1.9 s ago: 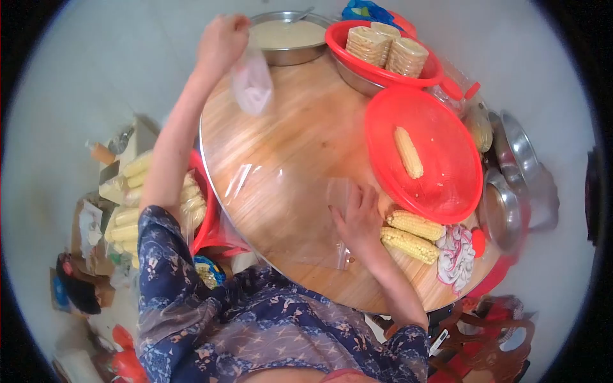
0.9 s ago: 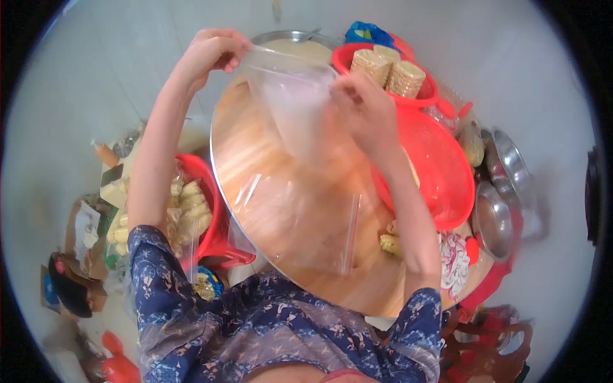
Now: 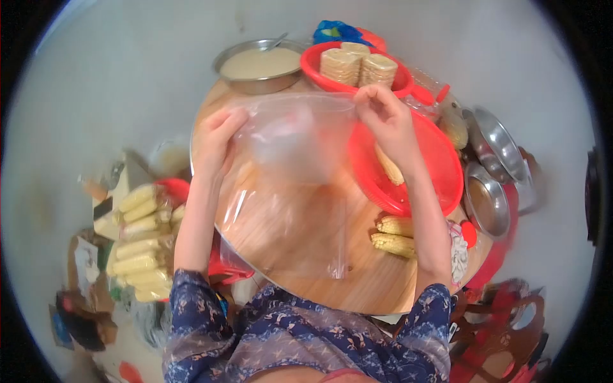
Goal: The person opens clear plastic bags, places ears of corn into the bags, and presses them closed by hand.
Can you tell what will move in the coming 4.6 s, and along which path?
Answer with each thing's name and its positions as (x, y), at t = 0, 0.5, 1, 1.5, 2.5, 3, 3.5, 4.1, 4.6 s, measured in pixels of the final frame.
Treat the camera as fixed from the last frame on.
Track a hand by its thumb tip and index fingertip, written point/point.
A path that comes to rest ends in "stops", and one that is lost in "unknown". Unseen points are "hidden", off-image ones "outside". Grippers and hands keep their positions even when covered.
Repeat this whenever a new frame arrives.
clear pack of plastic bags: (292, 139) (296, 171) (309, 172) (300, 181) (338, 187) (352, 204) (327, 228) (291, 260) (289, 245)
left hand: (240, 116)/(246, 116) (219, 143)/(225, 143) (235, 160)/(237, 158) (216, 174)/(221, 177) (241, 225)/(238, 222) (265, 251)/(266, 245) (266, 249)/(264, 241) (252, 261)/(247, 250) (221, 240)/(224, 237)
right hand: (356, 109)/(353, 104) (363, 139)/(366, 120) (363, 136)/(364, 118) (355, 146)/(361, 131) (276, 233)/(280, 226) (287, 261)/(289, 247) (291, 264)/(297, 252) (320, 259)/(324, 245) (341, 248)/(345, 234)

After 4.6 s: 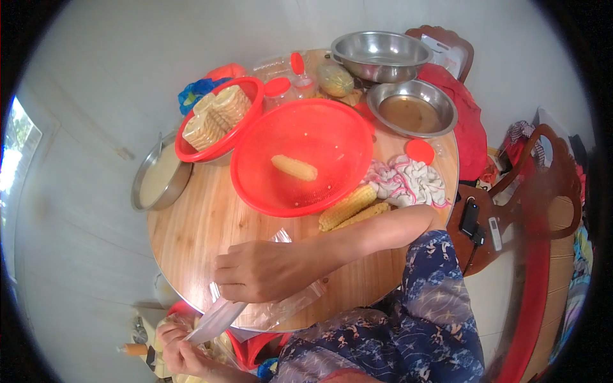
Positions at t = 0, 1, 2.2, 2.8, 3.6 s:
clear pack of plastic bags: (216, 318) (225, 312) (168, 306) (143, 315) (153, 316)
left hand: (184, 338)/(186, 334) (178, 330)/(181, 331) (173, 316)/(167, 313) (146, 318)/(137, 316) (137, 322)/(135, 317)
right hand: (246, 299)/(239, 289) (274, 281)/(273, 272) (229, 236)/(216, 209) (251, 284)/(240, 274) (288, 322)/(260, 304)

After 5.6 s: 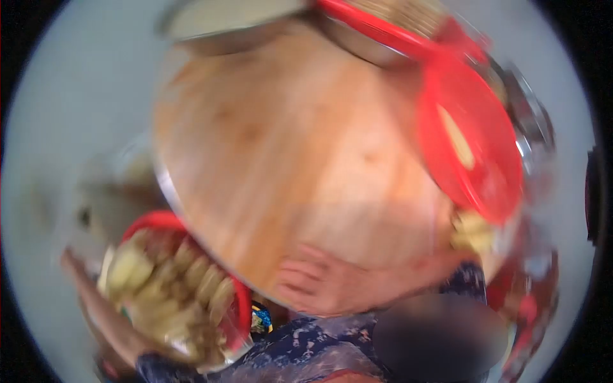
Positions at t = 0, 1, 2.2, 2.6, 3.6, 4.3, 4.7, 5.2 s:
clear pack of plastic bags: hidden hidden hidden (25, 279) (189, 358) (295, 380) outside (525, 263)
left hand: (76, 255)/(74, 250) (152, 208)/(148, 204) (87, 254)/(81, 244) unknown
right hand: (304, 305)/(284, 287) (333, 305)/(326, 285) (328, 316)/(317, 296) (291, 300)/(290, 289) (299, 315)/(295, 292) (308, 311)/(309, 299) (355, 374)/(314, 352) (507, 288)/(514, 248)

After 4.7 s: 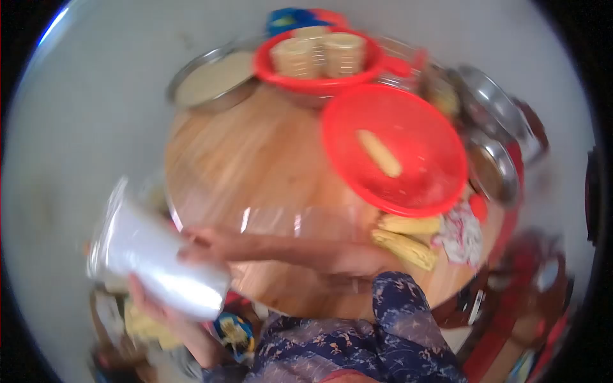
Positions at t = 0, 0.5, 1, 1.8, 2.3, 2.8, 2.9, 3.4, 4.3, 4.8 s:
clear pack of plastic bags: (161, 260) (269, 160) (575, 228) (483, 262) (475, 262) (468, 263) (468, 266) hidden hidden hidden
clear zip bag with red seal: (295, 235) (295, 235) (295, 235) (295, 235) (295, 235) (295, 235) (295, 235) (295, 235) (293, 240) (266, 210)
left hand: (154, 280)/(134, 270) (182, 195)/(181, 178) (204, 178)/(221, 169) (208, 176)/(220, 171) (212, 172)/(226, 167) (224, 169)/(236, 165) (223, 171)/(233, 170) (213, 193)/(224, 186) (243, 233)/(234, 228) (226, 181)/(222, 177)
right hand: (180, 260)/(179, 249) (287, 206)/(280, 159) (567, 236)/(573, 236) (471, 269)/(473, 266) (456, 249)/(456, 246) (454, 261)/(452, 261) (453, 267)/(451, 267) (454, 274)/(452, 272) (510, 242)/(515, 234) (329, 253)/(334, 246)

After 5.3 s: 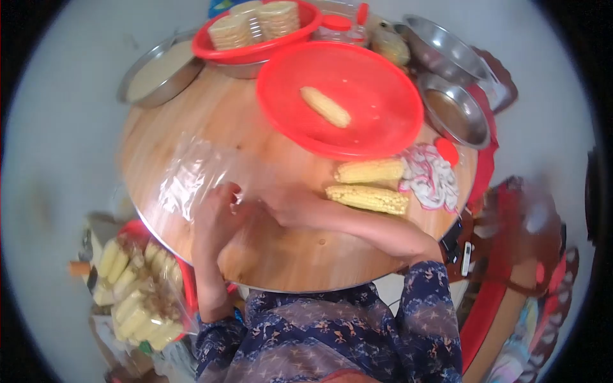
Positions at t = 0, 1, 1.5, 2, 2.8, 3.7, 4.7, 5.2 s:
clear zip bag with red seal: (206, 182) (212, 172) (210, 172) (214, 158) (209, 188) (208, 166) (205, 179) (223, 182)
left hand: (249, 204)/(237, 195) (208, 252)/(207, 253) (194, 218)/(168, 204) (216, 211)/(199, 192) (177, 216)/(182, 217) (173, 217)/(160, 201) (179, 233)/(174, 220) (199, 225)/(191, 211)
right hand: (271, 210)/(266, 200) (248, 221)/(248, 215) (186, 208)/(193, 210) (201, 210)/(215, 206) (205, 238)/(206, 230) (230, 168)/(206, 142) (231, 197)/(225, 174) (303, 206)/(293, 180)

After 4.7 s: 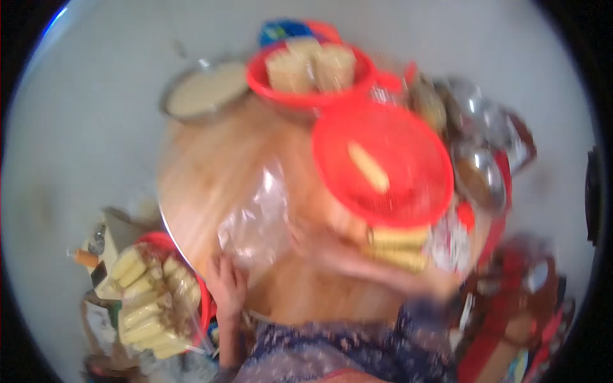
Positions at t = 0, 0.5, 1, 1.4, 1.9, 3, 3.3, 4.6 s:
clear zip bag with red seal: (257, 220) (279, 227) (284, 224) (276, 225) (284, 223) (312, 250) (310, 251) (293, 259)
yellow ear of corn: (398, 237) (398, 237) (398, 237) (402, 251) (355, 253) (288, 226) (294, 226) (285, 239)
yellow ear of corn with uneven kernels: (397, 257) (397, 257) (397, 257) (397, 257) (397, 257) (397, 257) (397, 257) (301, 263)
left hand: (233, 269)/(231, 258) (255, 265)/(249, 253) (284, 259)/(284, 255) (283, 259)/(282, 255) (289, 255)/(290, 247) (318, 290)/(328, 281) (313, 280)/(316, 270) (340, 307)/(343, 289)
right hand: (289, 247)/(284, 225) (354, 265)/(349, 245) (418, 248)/(416, 224) (418, 266)/(423, 243) (374, 271)/(376, 255) (313, 247)/(317, 222) (372, 292)/(363, 274) (328, 286)/(323, 263)

